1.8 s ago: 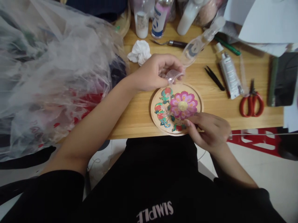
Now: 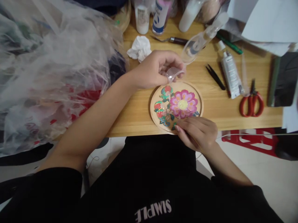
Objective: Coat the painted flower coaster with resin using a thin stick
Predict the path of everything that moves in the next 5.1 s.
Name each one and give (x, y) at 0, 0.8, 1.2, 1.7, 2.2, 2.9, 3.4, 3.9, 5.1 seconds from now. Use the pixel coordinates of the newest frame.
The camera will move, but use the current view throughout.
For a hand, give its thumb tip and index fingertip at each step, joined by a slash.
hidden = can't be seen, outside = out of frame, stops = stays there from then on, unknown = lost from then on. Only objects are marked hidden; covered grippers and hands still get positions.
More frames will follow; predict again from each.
thin wooden stick: (190, 134) (190, 134) (220, 117) (198, 84) (227, 102) (188, 130) (201, 126) (202, 86) (207, 123)
right hand: (175, 125)/(176, 128) (176, 125)/(176, 127) (198, 107)/(196, 112) (189, 77)/(187, 85) (201, 98)/(200, 107) (177, 124)/(178, 126) (186, 119)/(185, 122) (197, 77)/(195, 86) (193, 116)/(191, 122)

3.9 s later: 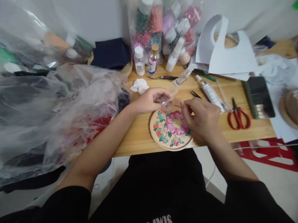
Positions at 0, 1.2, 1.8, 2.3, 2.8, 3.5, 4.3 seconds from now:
thin wooden stick: (187, 109) (197, 138) (186, 149) (185, 149) (184, 149) (211, 131) (183, 100)
right hand: (182, 103)/(182, 109) (185, 133)/(185, 138) (175, 144)/(174, 145) (173, 143)/(174, 146) (173, 143)/(174, 146) (191, 122)/(191, 127) (174, 100)/(176, 107)

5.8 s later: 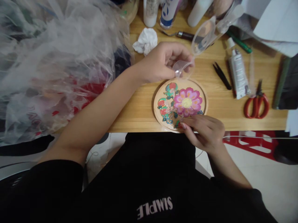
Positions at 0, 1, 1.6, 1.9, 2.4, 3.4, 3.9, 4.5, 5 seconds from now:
round wooden coaster with painted flowers: (181, 105) (181, 105) (179, 108) (173, 109) (177, 106) stops
small clear plastic cup with hinged lid: (183, 68) (182, 68) (164, 59) (132, 103) (138, 111) (185, 44) (174, 58) (175, 63) (176, 63)
thin wooden stick: (195, 131) (237, 101) (234, 106) (212, 121) (242, 111) hidden (276, 14) (214, 46) (207, 49)
left hand: (183, 82)/(190, 65) (184, 79)/(185, 62) (169, 71)/(170, 51) (141, 111)/(132, 96) (148, 116)/(137, 105) (200, 53)/(184, 36) (179, 67)/(177, 53) (178, 70)/(181, 58) (175, 72)/(183, 59)
right hand: (181, 124)/(180, 126) (228, 96)/(216, 105) (228, 100)/(210, 109) (198, 123)/(189, 128) (229, 108)/(211, 115) unknown

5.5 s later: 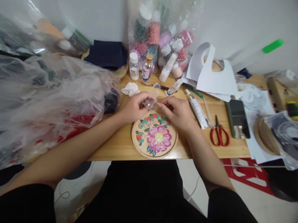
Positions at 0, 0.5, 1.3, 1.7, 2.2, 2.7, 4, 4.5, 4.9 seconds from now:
thin wooden stick: (167, 103) (167, 103) (170, 103) (171, 102) (162, 112) (161, 113) (169, 102) stops
right hand: (157, 104)/(161, 109) (157, 106)/(159, 110) (159, 106)/(160, 109) (161, 103)/(163, 109) (151, 117)/(155, 121) (151, 119)/(153, 121) (160, 103)/(161, 108) (157, 105)/(159, 111) (158, 103)/(160, 108)

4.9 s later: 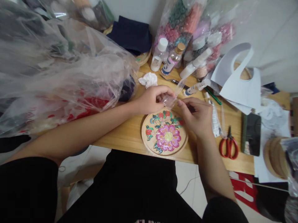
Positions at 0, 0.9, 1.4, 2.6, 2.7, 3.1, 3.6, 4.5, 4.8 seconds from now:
thin wooden stick: (190, 102) (190, 103) (188, 105) (189, 105) (188, 106) (184, 109) (182, 110) (187, 114) (190, 112)
right hand: (177, 101)/(177, 107) (178, 102)/(177, 106) (176, 104)/(176, 109) (178, 104)/(178, 105) (178, 104)/(178, 105) (176, 106)/(176, 109) (176, 107)/(173, 108) (173, 110)/(172, 112) (173, 111)/(172, 115)

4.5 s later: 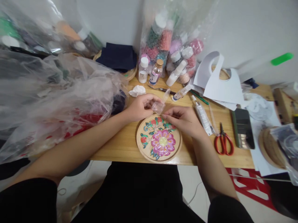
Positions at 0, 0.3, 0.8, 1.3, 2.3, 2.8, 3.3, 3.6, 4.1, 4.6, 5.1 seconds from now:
thin wooden stick: (176, 118) (177, 116) (178, 116) (177, 116) (169, 128) (171, 128) (180, 125) (180, 119) (177, 117) (177, 126) (169, 129)
left hand: (154, 112)/(161, 103) (154, 113)/(161, 103) (160, 112)/(160, 104) (157, 112)/(161, 105) (161, 112)/(160, 103) (161, 110)/(160, 104) (160, 111)/(160, 103) (160, 112)/(161, 105) (158, 112)/(162, 107) (160, 112)/(160, 104) (163, 113)/(160, 105)
right hand: (162, 116)/(163, 118) (162, 117)/(163, 121) (162, 117)/(164, 121) (163, 117)/(164, 122) (157, 131)/(157, 135) (158, 132)/(157, 134) (163, 128)/(163, 131) (165, 119)/(166, 123) (163, 118)/(164, 121) (161, 128)/(161, 131) (157, 131)/(156, 135)

